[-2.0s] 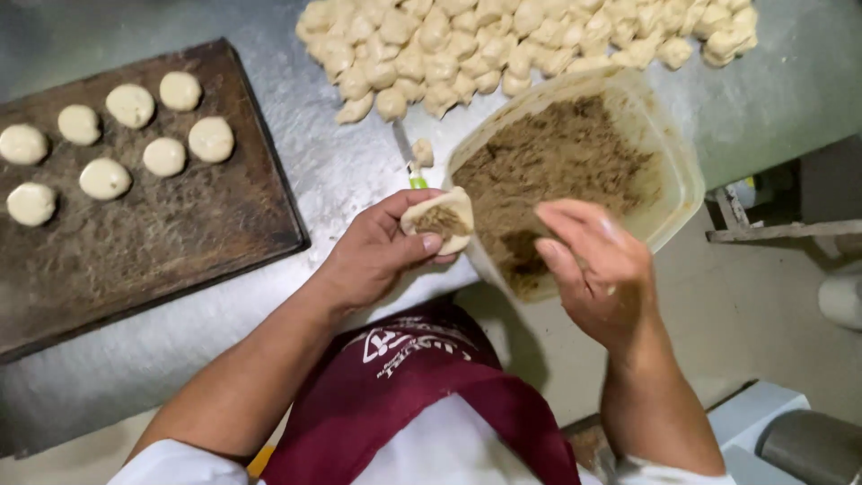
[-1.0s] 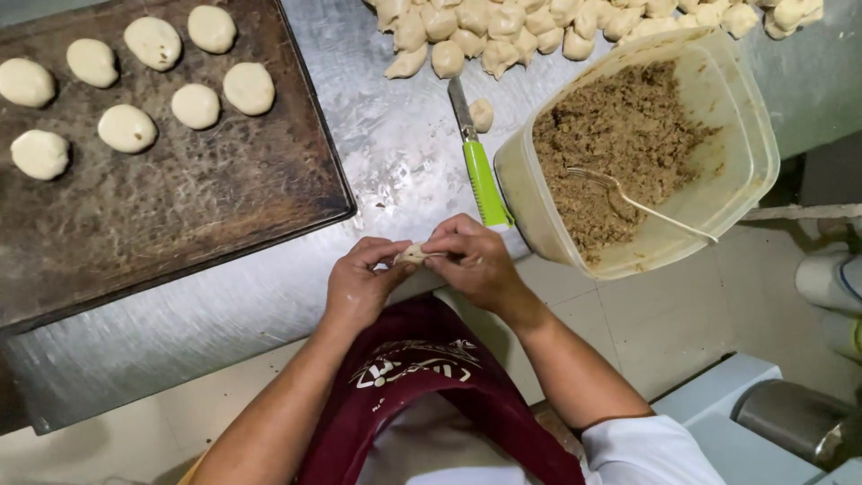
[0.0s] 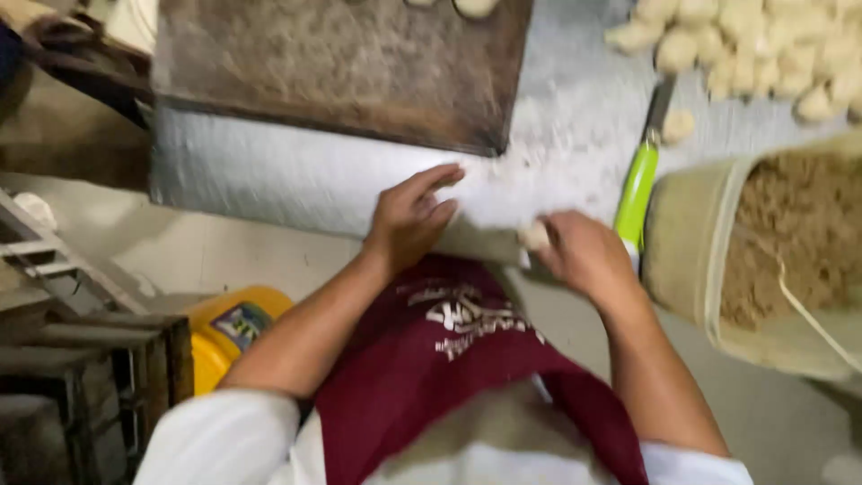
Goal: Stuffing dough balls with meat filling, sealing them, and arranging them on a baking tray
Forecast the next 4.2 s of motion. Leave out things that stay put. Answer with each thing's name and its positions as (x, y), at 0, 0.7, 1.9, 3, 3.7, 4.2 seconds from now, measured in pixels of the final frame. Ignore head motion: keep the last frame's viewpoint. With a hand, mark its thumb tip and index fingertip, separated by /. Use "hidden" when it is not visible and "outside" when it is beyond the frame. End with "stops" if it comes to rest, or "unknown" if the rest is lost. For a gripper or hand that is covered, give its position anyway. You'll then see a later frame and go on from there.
metal fork: (795, 299) (795, 299) (795, 299) hidden (825, 290) outside
stuffed dough ball: (533, 237) (205, 15) (202, 36) stops
stuffed dough ball: (677, 127) (677, 127) (541, 199) (555, 204) (664, 196) (759, 224)
left hand: (454, 201)/(457, 162) (123, 76)/(122, 62) (537, 236)/(554, 217) (562, 202)/(569, 185) (694, 198)/(690, 189) (786, 212)/(796, 211)
right hand: (538, 238)/(544, 225) (249, 56)/(225, 31) (602, 160)/(581, 149) (796, 285)/(800, 294) (838, 337)/(839, 313) outside

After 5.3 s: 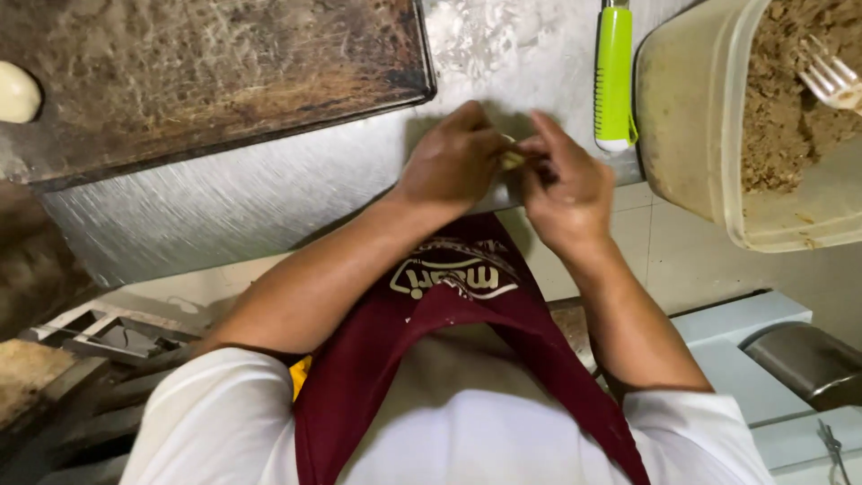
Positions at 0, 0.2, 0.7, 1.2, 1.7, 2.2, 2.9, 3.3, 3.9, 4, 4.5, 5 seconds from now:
metal fork: (838, 86) (838, 86) (838, 86) (838, 86) (838, 86) (838, 86) (838, 86) (838, 86) (838, 86) (838, 86) (838, 86) outside
stuffed dough ball: (510, 155) (503, 141) (502, 175) (62, 71) (95, 103) stops
stuffed dough ball: hidden hidden hidden hidden hidden outside (397, 242) (393, 167) (526, 156) (522, 154) (511, 159) (548, 161)
stuffed dough ball: hidden hidden hidden hidden hidden outside hidden hidden (547, 15) stops
left hand: (504, 162)/(512, 149) (502, 165)/(513, 106) (288, 179)/(282, 152) outside (89, 96)/(84, 89) (276, 137)/(276, 115) (396, 262)/(358, 181) (403, 169)/(401, 127) (497, 176)/(522, 160) (525, 203)/(545, 172) (483, 225)/(510, 190) (521, 180)/(529, 157)
right hand: (524, 167)/(533, 114) (514, 151)/(519, 97) (507, 183)/(503, 155) (156, 123)/(71, 98) outside outside (405, 242)/(393, 211) unknown

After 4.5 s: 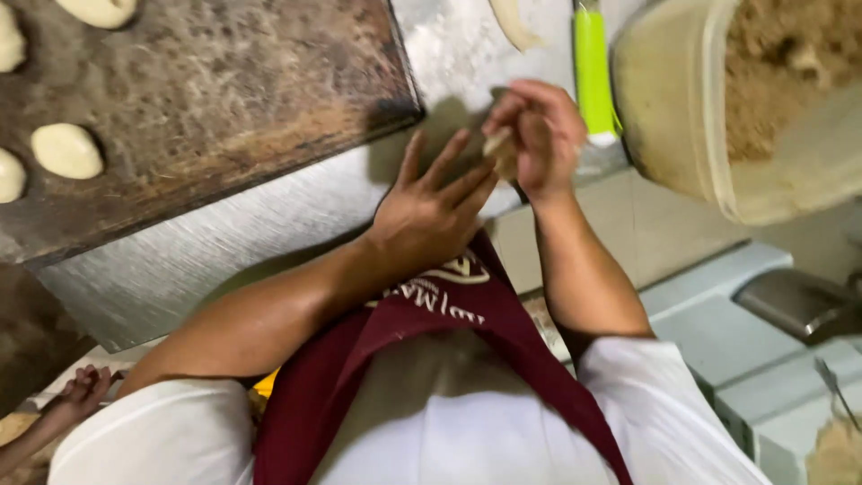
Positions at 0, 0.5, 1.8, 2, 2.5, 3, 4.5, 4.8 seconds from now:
metal fork: (808, 59) (824, 55) (830, 64) outside outside outside hidden hidden
stuffed dough ball: (500, 148) (525, 144) (505, 164) (680, 87) outside (838, 41) (489, 181) (486, 205)
left hand: (481, 216)/(502, 178) (512, 167)/(515, 144) (532, 168)/(525, 133) (714, 79)/(708, 60) outside outside (483, 180)/(495, 155) (363, 239)/(364, 215)
right hand: (533, 118)/(518, 89) (858, 69)/(847, 54) outside outside outside outside (503, 182)/(484, 144) (491, 218)/(483, 191)

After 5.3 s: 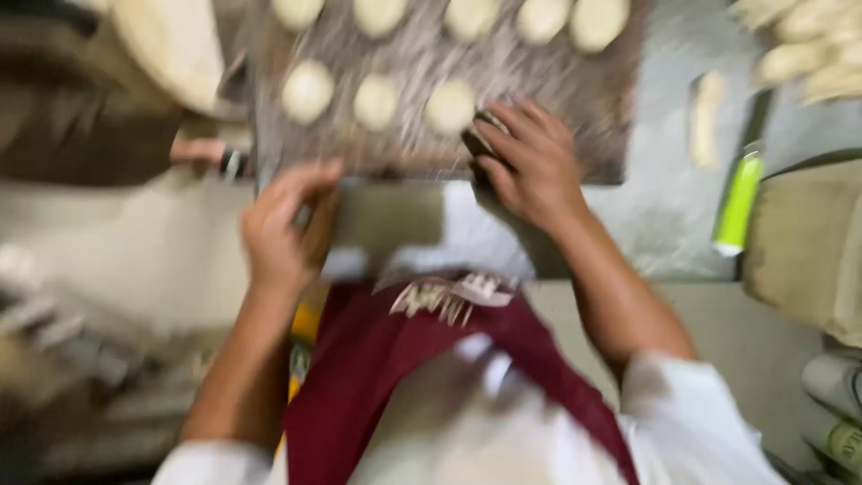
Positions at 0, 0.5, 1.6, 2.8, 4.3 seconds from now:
stuffed dough ball: (706, 117) (718, 138) hidden (687, 240) outside
left hand: (331, 184)/(338, 173) (512, 196)/(523, 190) (654, 268)/(675, 245) (725, 255)/(725, 244) outside
right hand: (503, 152)/(493, 124) (730, 120)/(731, 109) (737, 187)/(697, 183) outside outside

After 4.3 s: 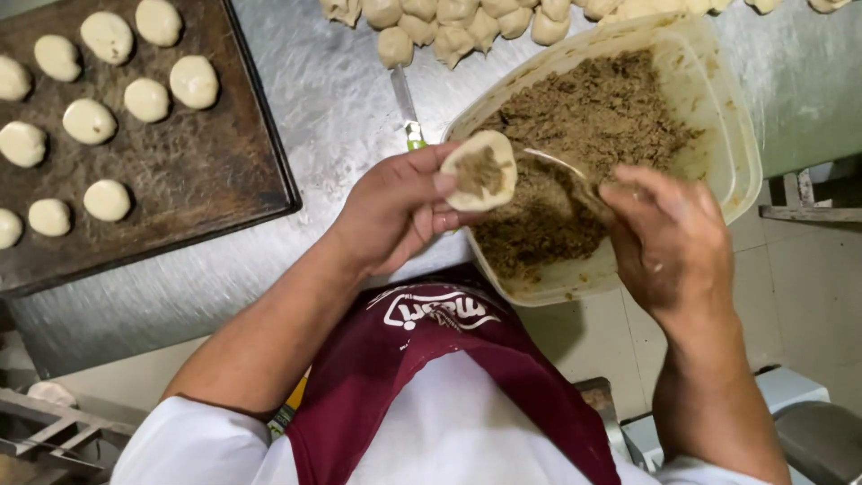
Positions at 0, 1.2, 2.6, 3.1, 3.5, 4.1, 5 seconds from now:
metal fork: (579, 175) (484, 193) hidden hidden hidden hidden (550, 183)
stuffed dough ball: (480, 171) (381, 227) (150, 185) stops
stuffed dough ball: hidden hidden hidden hidden (268, 76) (323, 155) (370, 222)
left hand: (452, 190)/(480, 155) (355, 241)/(351, 232) (7, 272)/outside (65, 222)/(71, 212) (160, 260)/(177, 250) (337, 267)/(353, 245) (354, 237)/(347, 228)
right hand: (605, 213)/(602, 193) (358, 231)/(348, 225) (119, 193)/(95, 170) outside (278, 102)/(260, 92) (331, 189)/(323, 179) (581, 194)/(595, 195)

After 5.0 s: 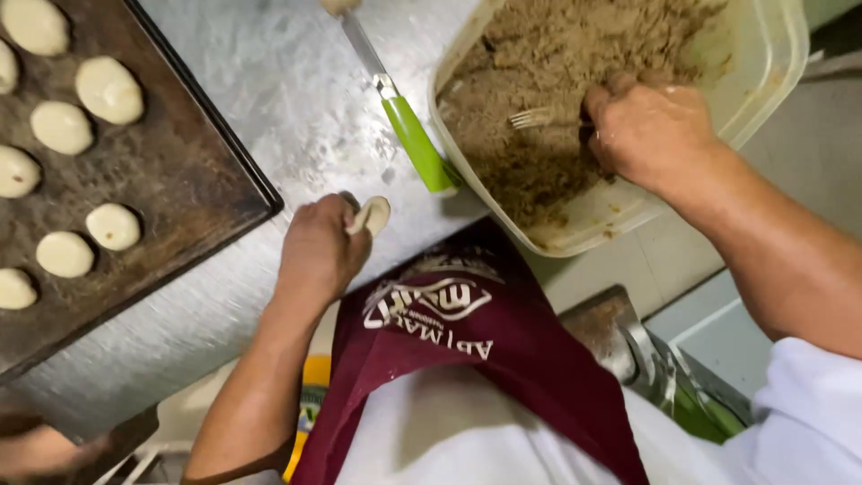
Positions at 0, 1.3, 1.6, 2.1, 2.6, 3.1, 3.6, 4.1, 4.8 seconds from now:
metal fork: (555, 119) (551, 173) (542, 140) (600, 126) (600, 126) (600, 126) (600, 126) (600, 126) hidden
stuffed dough ball: (370, 216) (366, 173) (496, 132) (598, 80) (609, 100) (526, 148) (332, 255) (354, 254) (327, 266)
left hand: (357, 236)/(348, 229) (349, 167)/(363, 155) (489, 133)/(499, 112) (596, 71)/(604, 74) (616, 140)/(625, 64) (512, 191)/(528, 116) (339, 277)/(325, 239) (351, 259)/(346, 241) (56, 347)/(63, 297)
right hand: (598, 125)/(612, 122) (599, 211)/(581, 181) (601, 217)/(608, 202) (645, 83)/(618, 49) (636, 75)/(631, 71) (556, 132)/(557, 107) (351, 256)/(347, 239) (373, 250)/(362, 210) (325, 279)/(326, 259)

